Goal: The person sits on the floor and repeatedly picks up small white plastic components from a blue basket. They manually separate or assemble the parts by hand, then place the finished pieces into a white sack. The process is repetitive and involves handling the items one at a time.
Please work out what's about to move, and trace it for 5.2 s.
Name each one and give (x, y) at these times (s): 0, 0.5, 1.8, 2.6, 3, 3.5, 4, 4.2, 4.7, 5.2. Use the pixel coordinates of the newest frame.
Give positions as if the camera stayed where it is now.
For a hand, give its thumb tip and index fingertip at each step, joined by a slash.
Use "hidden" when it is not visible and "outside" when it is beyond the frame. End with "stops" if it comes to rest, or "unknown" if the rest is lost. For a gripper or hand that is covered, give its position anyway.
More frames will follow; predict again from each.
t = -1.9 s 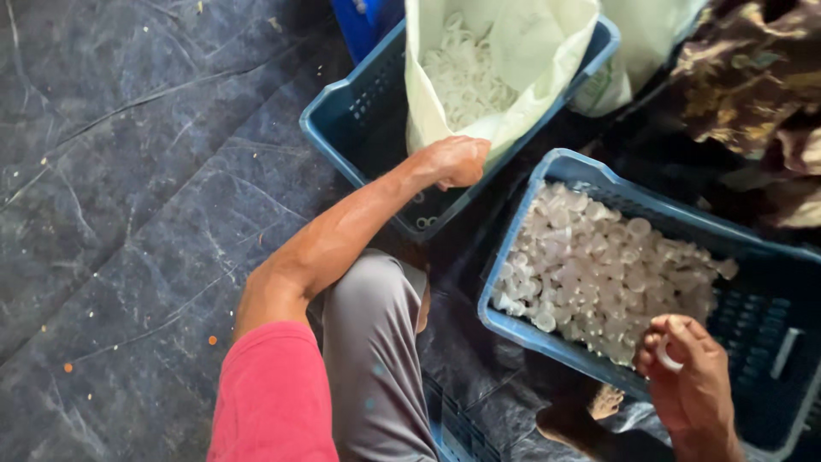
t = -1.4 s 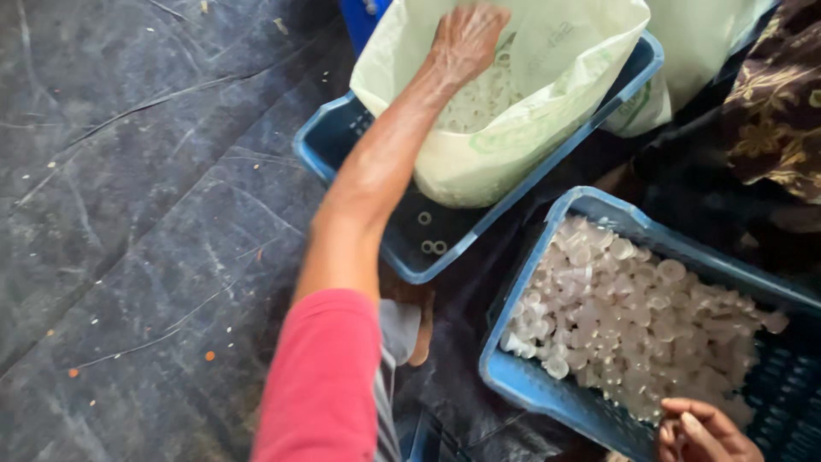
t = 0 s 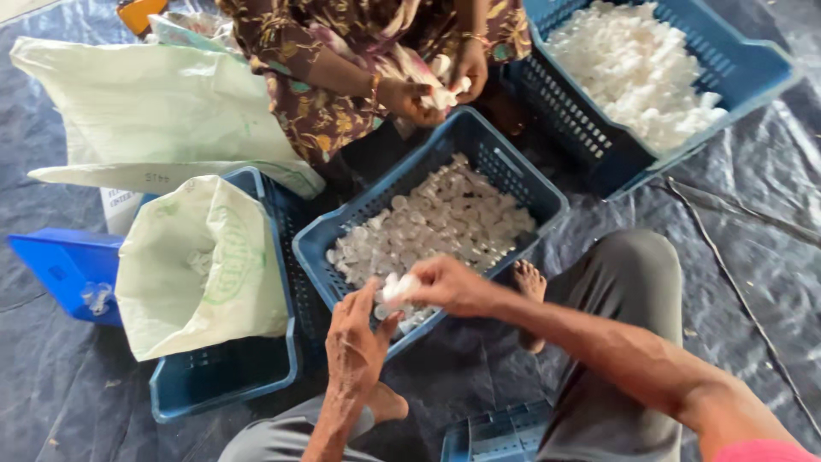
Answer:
white plastic rings: hidden (536, 211) hidden (439, 288) (432, 288) (423, 288) (438, 304) (446, 287) (469, 236) (505, 198)
white plastic tap part: (398, 290) (373, 326) (393, 283) (384, 288) (389, 286) (393, 294) (403, 293) (401, 292) (449, 291) hidden
left hand: (396, 310)/(374, 282) (368, 311)/(365, 283) (369, 273)/(374, 283) (357, 277)/(364, 286) (364, 276)/(367, 288) (369, 276)/(380, 293) (374, 278)/(380, 293) (374, 280)/(384, 296) (439, 282)/(444, 283) (481, 212)/(482, 190)
right hand: (409, 293)/(407, 293) (523, 177)/(515, 182) (396, 284)/(396, 282) (411, 269)/(398, 252) (402, 283)/(389, 265) (401, 305)/(386, 282) (409, 269)/(406, 295) (401, 299)/(398, 285) (462, 207)/(457, 216) (499, 183)/(494, 171)

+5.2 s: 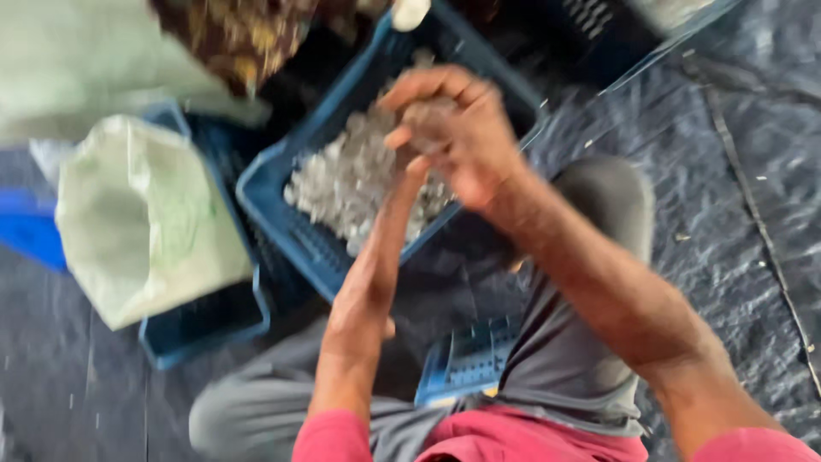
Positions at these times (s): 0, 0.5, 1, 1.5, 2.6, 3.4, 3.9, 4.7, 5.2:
white plastic rings: (430, 128) (459, 115) (427, 125) hidden hidden hidden (364, 247) (366, 244) (361, 251)
white plastic tap part: hidden hidden (371, 197) (327, 228) (348, 233) (360, 242) (352, 267) (351, 268) (342, 279)
white plastic tap part: hidden hidden (384, 216) (334, 267) hidden hidden (340, 316) (338, 320) (315, 334)
left hand: (421, 137)/(421, 107) (396, 193)/(395, 171) (373, 196)/(369, 183) (313, 242)/(315, 222) (356, 253)/(340, 250) (358, 261)/(344, 259) (363, 283)/(363, 289) (360, 288)/(363, 297) (331, 299)/(345, 319)
right hand: (419, 110)/(412, 91) (440, 70)/(437, 84) (404, 91)/(405, 95) (336, 205)/(336, 207) (342, 237)/(348, 233) (355, 233)/(360, 227) (359, 282)/(325, 263) (365, 279)/(336, 267) (362, 276)/(333, 260)

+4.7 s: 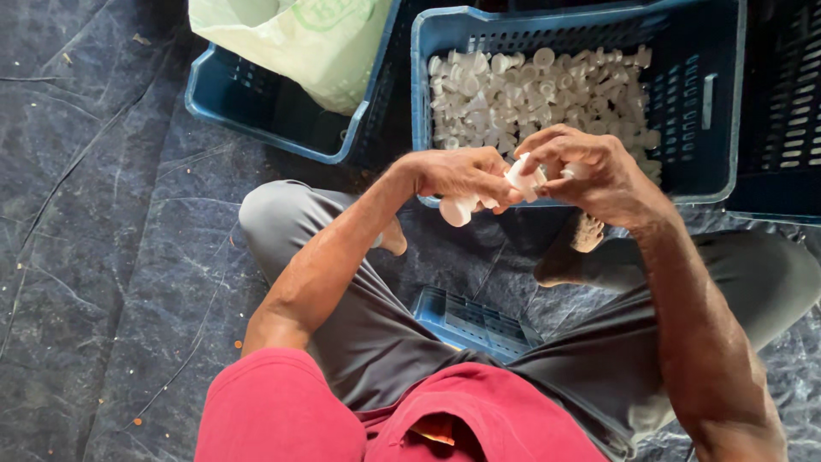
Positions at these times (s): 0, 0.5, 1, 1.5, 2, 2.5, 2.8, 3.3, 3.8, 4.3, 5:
white plastic rings: (573, 171) (577, 174) (546, 192) (623, 131) (515, 165) (518, 157) (529, 134) (514, 160) (521, 147) (528, 134) (526, 158)
white plastic tap part: (525, 178) (532, 181) (520, 180) (506, 119) (503, 83) (497, 50) (478, 37) (487, 51) (490, 47) (487, 47) (496, 61)
white plastic tap part: (458, 209) (457, 206) (458, 216) (466, 180) (484, 153) (505, 119) (503, 113) (504, 119) (505, 117) (499, 118) (502, 125)
left hand: (514, 201)/(494, 209) (516, 190)/(490, 216) (516, 203)/(491, 208) (507, 130)/(499, 157) (520, 98)/(504, 78) (511, 70)/(502, 47) (497, 49)/(491, 41) (505, 72)/(490, 60) (513, 51)/(506, 60) (507, 65)/(485, 61) (511, 77)/(485, 70)
right hand: (533, 198)/(522, 166) (550, 194)/(538, 158) (518, 156)/(507, 171) (616, 118)/(607, 97) (531, 112)/(497, 133) (516, 111)/(500, 119) (495, 122)/(507, 100) (509, 114)/(500, 128) (494, 127)/(509, 94) (511, 136)/(512, 101) (534, 104)/(510, 111)

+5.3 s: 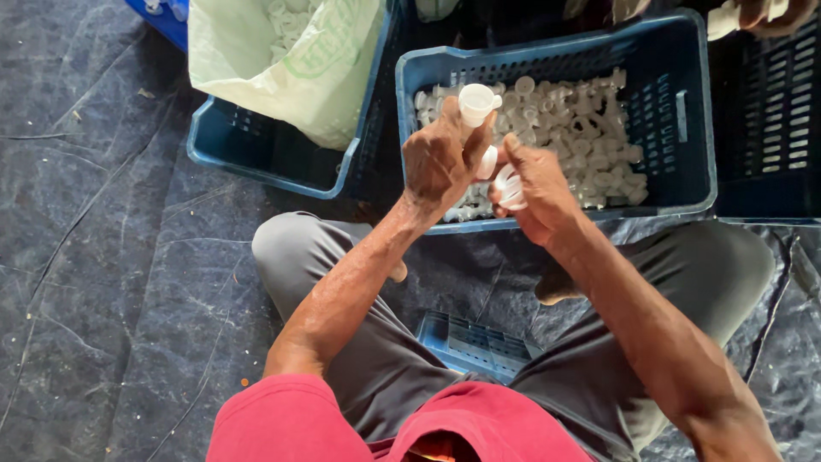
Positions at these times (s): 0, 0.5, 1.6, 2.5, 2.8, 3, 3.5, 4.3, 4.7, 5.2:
white plastic rings: (509, 187) (532, 180) outside (752, 175) (772, 181) (788, 196) (620, 194) hidden hidden hidden
white plastic tap part: (477, 104) (453, 105) hidden hidden hidden hidden hidden hidden hidden hidden
white plastic tap part: (485, 162) (475, 148) hidden hidden hidden hidden hidden hidden hidden hidden
white plastic tap part: hidden hidden hidden hidden (496, 160) (497, 171) (478, 188) (468, 125) (522, 187) (521, 184)
left hand: (489, 118)/(465, 115) (475, 109)/(457, 108) unknown
right hand: (512, 128)/(484, 155) (541, 135)/(525, 159) outside (785, 144)/(762, 162) outside/(789, 147) outside/(813, 164) (628, 145)/(611, 161) (500, 59)/(486, 84) (537, 176)/(527, 176) (528, 190)/(524, 174)

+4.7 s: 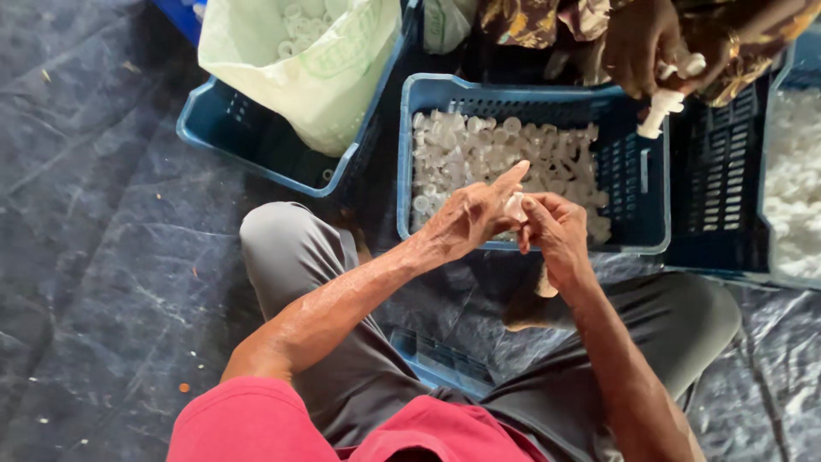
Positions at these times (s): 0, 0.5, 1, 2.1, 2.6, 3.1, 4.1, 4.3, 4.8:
white plastic tap part: (514, 207) (513, 204) (509, 207) (491, 212) (735, 173) hidden hidden hidden hidden
white plastic rings: hidden hidden hidden hidden (677, 246) (628, 233) (580, 228) (550, 231) (511, 247)
white plastic tap part: hidden hidden hidden hidden hidden hidden (435, 189) (465, 181) (499, 206)
left hand: (509, 212)/(521, 163) (516, 217)/(508, 208) (507, 222)/(498, 205) (486, 188)/(482, 197) (466, 196)/(464, 191) (450, 207)/(451, 195) (432, 195)/(435, 182) (453, 194)/(459, 168) (501, 214)/(498, 198)
right hand: (527, 199)/(516, 199) (519, 210)/(515, 196) (520, 206)/(513, 207) (534, 203)/(529, 195) (707, 214)/(685, 207) (655, 202)/(630, 209) (580, 190)/(573, 187) (545, 189)/(535, 186) (509, 201)/(494, 215)

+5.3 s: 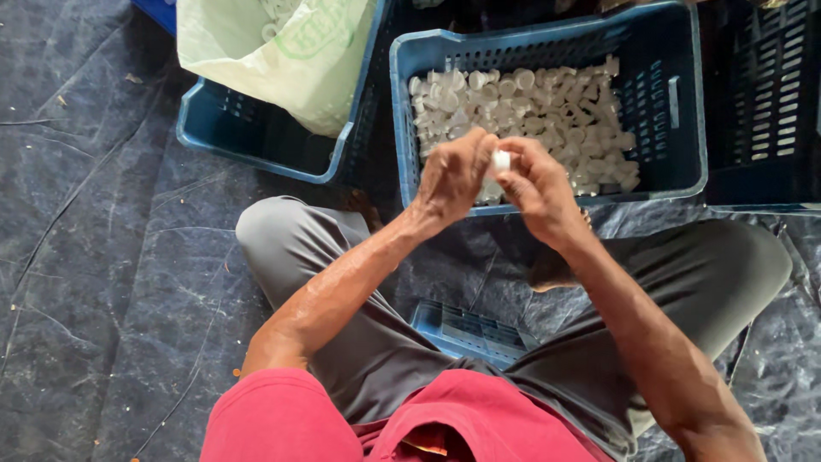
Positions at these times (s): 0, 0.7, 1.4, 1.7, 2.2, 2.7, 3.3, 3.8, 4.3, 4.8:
white plastic rings: (525, 206) (529, 205) (593, 180) (739, 179) (709, 171) (658, 160) hidden hidden hidden hidden
white plastic tap part: (500, 162) (504, 165) (496, 179) hidden hidden hidden hidden hidden hidden hidden
white plastic tap part: hidden hidden hidden hidden hidden hidden (471, 149) (501, 165) (491, 164) (491, 168)
left hand: (492, 142)/(482, 155) (496, 140)/(482, 151) (503, 165)/(508, 168) (756, 55)/(733, 51) (446, 155)/(447, 154) (438, 177)/(439, 178) (484, 171)/(481, 124) (495, 185)/(493, 170) (491, 139)/(489, 152) (483, 132)/(476, 154)
right hand: (501, 167)/(497, 155) (562, 130)/(506, 157) (616, 136)/(581, 133) (770, 142)/(741, 130) (764, 138)/(719, 166) (672, 116)/(662, 150) (493, 169)/(479, 176) (513, 160)/(504, 177) (495, 154)/(493, 169) (518, 157)/(503, 149)

